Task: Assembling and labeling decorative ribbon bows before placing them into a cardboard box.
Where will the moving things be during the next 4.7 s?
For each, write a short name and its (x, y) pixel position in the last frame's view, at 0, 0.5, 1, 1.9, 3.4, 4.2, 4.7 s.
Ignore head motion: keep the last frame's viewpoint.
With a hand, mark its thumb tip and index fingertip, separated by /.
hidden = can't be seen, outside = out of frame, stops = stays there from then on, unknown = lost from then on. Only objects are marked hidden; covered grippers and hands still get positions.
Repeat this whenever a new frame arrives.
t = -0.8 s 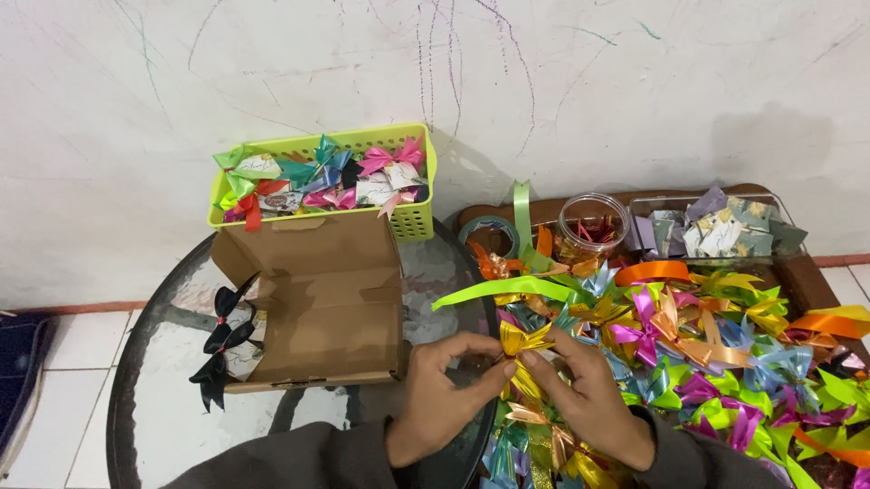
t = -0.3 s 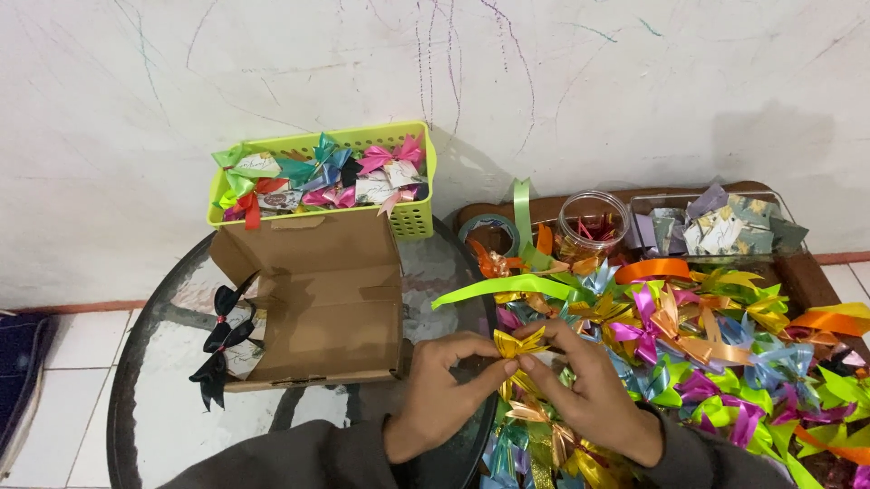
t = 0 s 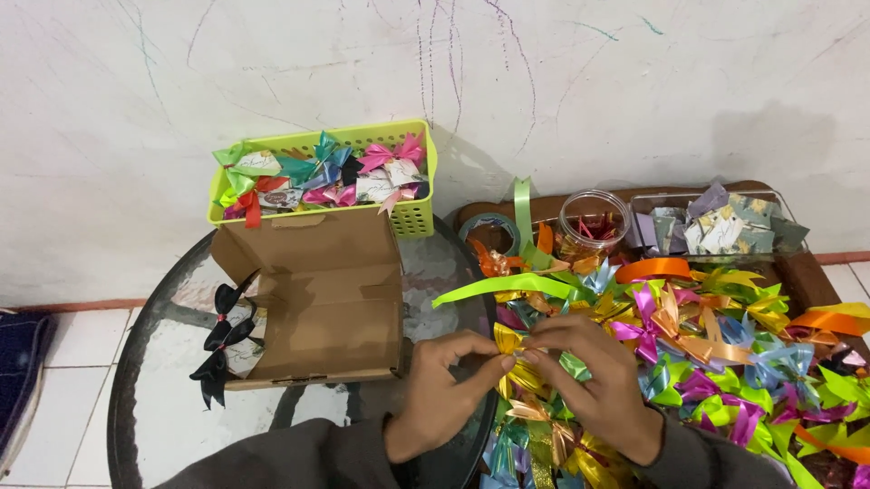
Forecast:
left hand: (506, 366)/(504, 363) (503, 360)/(499, 363) (501, 355)/(500, 349) (506, 361)/(509, 348) (520, 381)/(527, 353) (498, 350)/(498, 369) (494, 348)/(496, 359)
right hand: (529, 360)/(530, 347) (526, 372)/(528, 361) (523, 365)/(531, 355) (498, 402)/(519, 334) (524, 365)/(532, 340) (541, 346)/(540, 301) (542, 349)/(544, 321)

